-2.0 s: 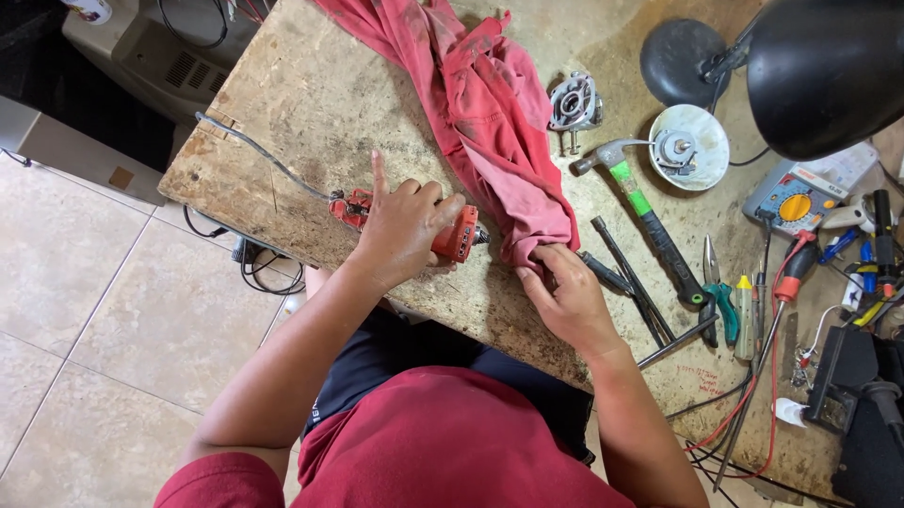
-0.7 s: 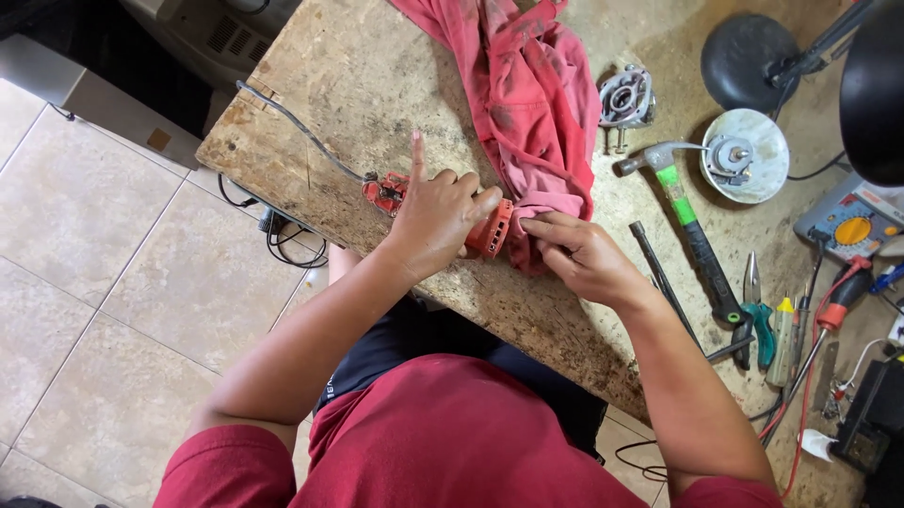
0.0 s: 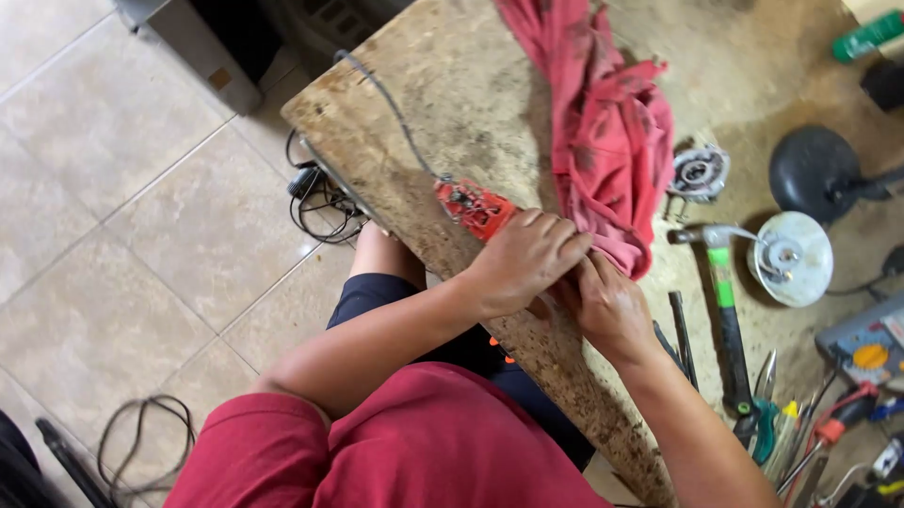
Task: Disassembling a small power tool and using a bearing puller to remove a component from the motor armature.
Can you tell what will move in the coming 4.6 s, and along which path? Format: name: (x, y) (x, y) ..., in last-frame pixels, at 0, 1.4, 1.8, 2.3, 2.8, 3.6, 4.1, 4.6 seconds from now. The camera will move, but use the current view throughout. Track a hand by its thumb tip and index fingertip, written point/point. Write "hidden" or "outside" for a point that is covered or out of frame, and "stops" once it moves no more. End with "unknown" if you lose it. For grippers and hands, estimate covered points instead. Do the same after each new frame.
stained red cloth: (610, 134) (569, 123) (606, 138) (617, 147) (624, 161) (624, 161) (624, 161) (616, 140)
left hand: (548, 266)/(585, 239) (560, 273)/(571, 251) (546, 285)/(590, 238) (539, 280)/(578, 239) (558, 268)/(573, 249) (552, 272)/(575, 248) (551, 288)/(596, 227) (555, 269)/(594, 243)
right hand: (561, 282)/(576, 257) (561, 269)/(577, 280) (562, 268)/(584, 257) (551, 269)/(572, 244) (699, 298)/(724, 279) (708, 298)/(729, 277) (649, 289)/(669, 269) (565, 271)/(569, 263)

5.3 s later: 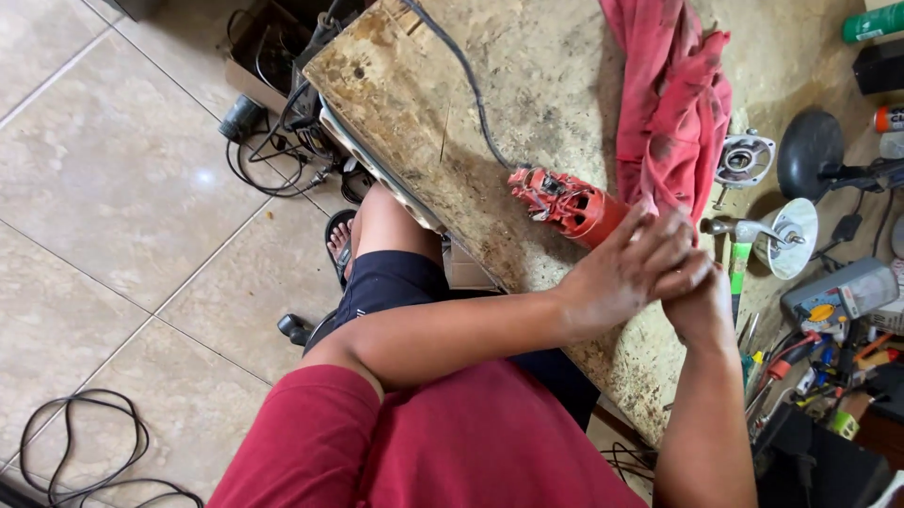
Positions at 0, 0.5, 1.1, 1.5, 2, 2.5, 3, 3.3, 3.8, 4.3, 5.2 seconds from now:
red corded power tool body: (583, 212) (611, 203) (616, 220) (620, 216) (625, 227) (634, 257) (623, 268) (611, 273) (606, 283) (601, 283) (629, 271)
stained red cloth: (675, 106) (680, 122) (684, 119) (685, 121) (680, 126) (676, 145) (681, 143) (679, 141) (681, 147) (678, 165) (673, 172)
left hand: (648, 283)/(691, 264) (534, 208)/(492, 140) (548, 216)/(511, 159) (557, 207)/(521, 153) (576, 246)/(528, 182) (618, 318)/(570, 297) (598, 337)/(563, 322) (578, 348)/(543, 332) (568, 360)/(537, 343) (560, 355)/(540, 345) (619, 352)/(602, 338)
right hand: (666, 266)/(660, 282) (659, 242)/(653, 225) (663, 244)/(654, 235) (657, 243)/(647, 233) (648, 242)/(638, 230) (658, 236)/(649, 214) (654, 237)/(645, 216) (648, 238)/(643, 218) (648, 237)/(646, 222) (646, 235)/(648, 220) (648, 235)/(641, 217)

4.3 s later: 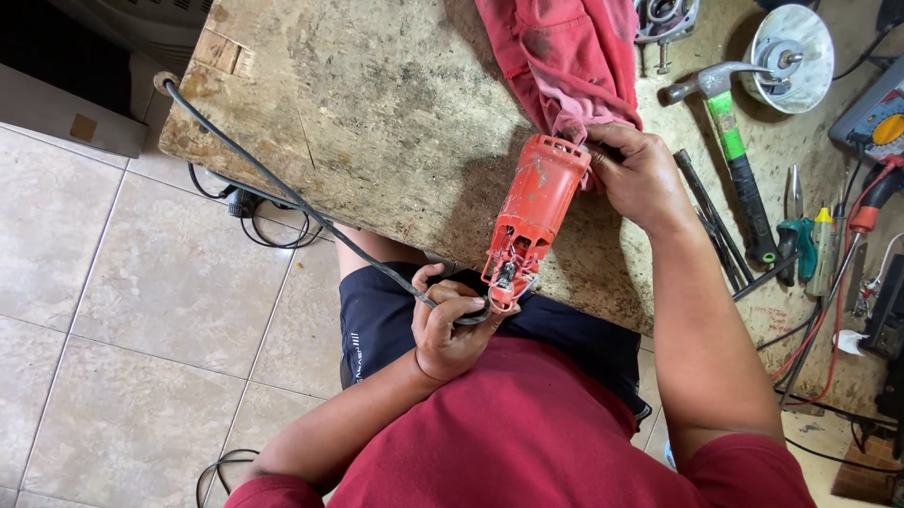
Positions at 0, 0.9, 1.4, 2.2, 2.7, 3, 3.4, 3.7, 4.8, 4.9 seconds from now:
red corded power tool body: (534, 219) (547, 195) (550, 190) (545, 188) (525, 205) (531, 197) (524, 169) (518, 165) (500, 150) (498, 150)
stained red cloth: (568, 56) (568, 67) (569, 70) (570, 81) (569, 73) (567, 74) (572, 74) (572, 72) stops
left hand: (512, 308)/(481, 306) (546, 286)/(515, 280) (554, 270)/(518, 264) (541, 268)/(499, 256) (498, 292)/(461, 288) (511, 279)/(471, 271) (491, 234)/(447, 216) (481, 227)/(436, 211) (452, 184)/(409, 164) (447, 185)/(405, 167)

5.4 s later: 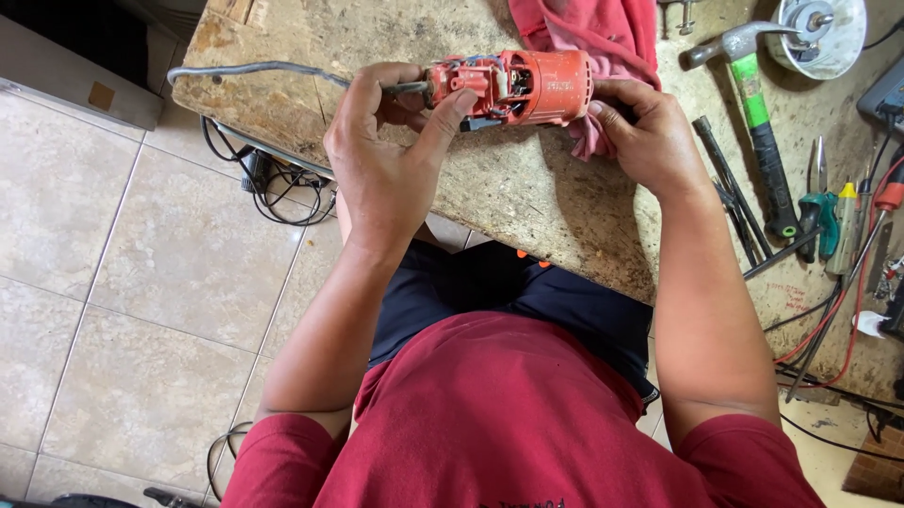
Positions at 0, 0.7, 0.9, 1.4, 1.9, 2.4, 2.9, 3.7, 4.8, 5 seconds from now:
red corded power tool body: (513, 89) (506, 88) (500, 90) (501, 87) (502, 91) (523, 126) (531, 151) (486, 150) (486, 146) (482, 139)
stained red cloth: (593, 28) (590, 24) (587, 14) (588, 9) (588, 10) (585, 19) (584, 26) outside outside outside
left hand: (467, 100)/(423, 83) (453, 89)/(411, 74) (439, 95)/(402, 74) (438, 89)/(401, 77) (441, 100)/(398, 79) (467, 156)/(439, 116) (473, 201)/(459, 166) (381, 150)/(389, 109) (583, 156)/(563, 122) (587, 156)/(561, 124)
right hand: (588, 106)/(576, 88) (587, 109)/(578, 88) (584, 111)/(577, 89) (585, 108)/(575, 88) (581, 108)/(576, 88) (585, 112)/(580, 95) (592, 131)/(582, 117) (568, 176)/(573, 146) (568, 167)/(582, 158) (563, 169)/(575, 161)

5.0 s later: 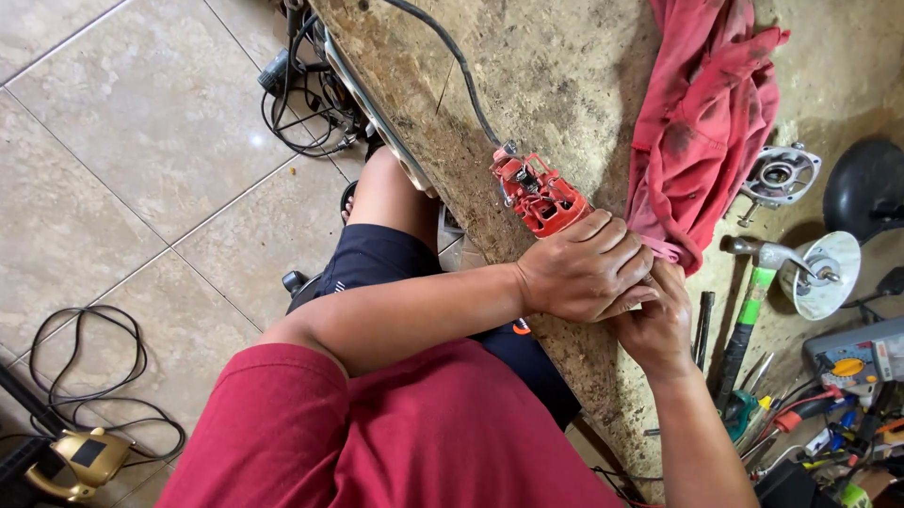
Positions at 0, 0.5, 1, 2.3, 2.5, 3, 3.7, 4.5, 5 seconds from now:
stained red cloth: (703, 124) (696, 114) (696, 116) (702, 180) stops
left hand: (654, 298)/(641, 253) (674, 285)/(640, 243) (672, 290)/(637, 244) (569, 297)/(655, 264) (577, 286)/(654, 260) (580, 291)/(650, 260) (582, 309)/(659, 263) (579, 305)/(652, 260) (580, 305)/(650, 260)
right hand: (608, 282)/(618, 280) (606, 275)/(613, 276) (600, 276)/(615, 282) (595, 293)/(627, 268) (597, 285)/(619, 267) (594, 282)/(615, 269) (616, 316)/(610, 307) (597, 285)/(623, 268) (596, 283)/(619, 268)

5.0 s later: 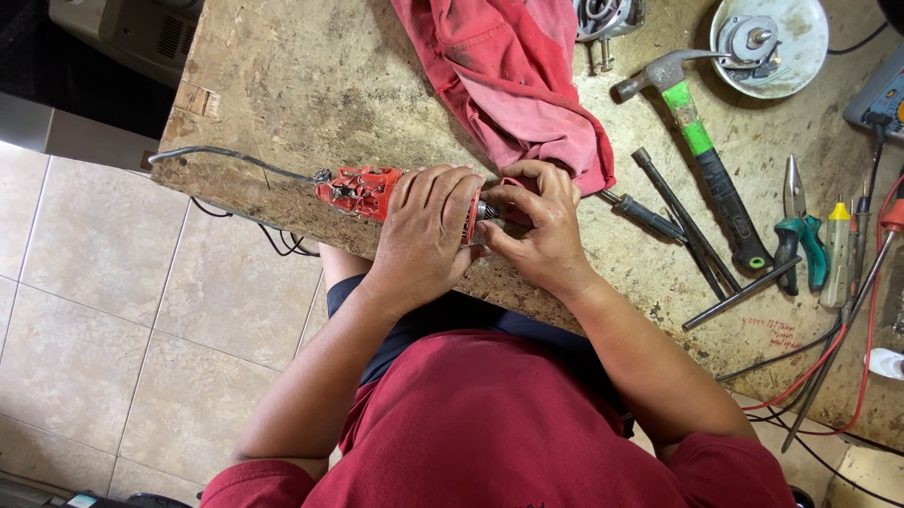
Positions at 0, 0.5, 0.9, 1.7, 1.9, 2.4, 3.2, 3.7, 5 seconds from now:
red corded power tool body: (400, 199) (400, 199) (398, 199) (400, 198) (401, 196) (416, 179) (406, 179) (405, 180) (416, 180)
stained red cloth: (508, 75) (508, 75) (508, 75) (508, 75) (508, 75) (489, 53) (484, 57) (490, 49) (481, 27)
left hand: (482, 250)/(480, 178) (485, 252)/(480, 178) (485, 252)/(479, 178) (479, 239)/(479, 176) (479, 239)/(477, 177) (482, 227)/(482, 153) (458, 213)/(475, 155) (462, 225)/(472, 153) (468, 223)/(479, 147)
right hand: (474, 224)/(487, 198) (475, 223)/(488, 197) (475, 224)/(489, 197) (476, 225)/(487, 196) (477, 228)/(490, 193) (566, 162)/(571, 155) (480, 206)/(484, 177) (488, 206)/(499, 185) (486, 203)/(519, 190)

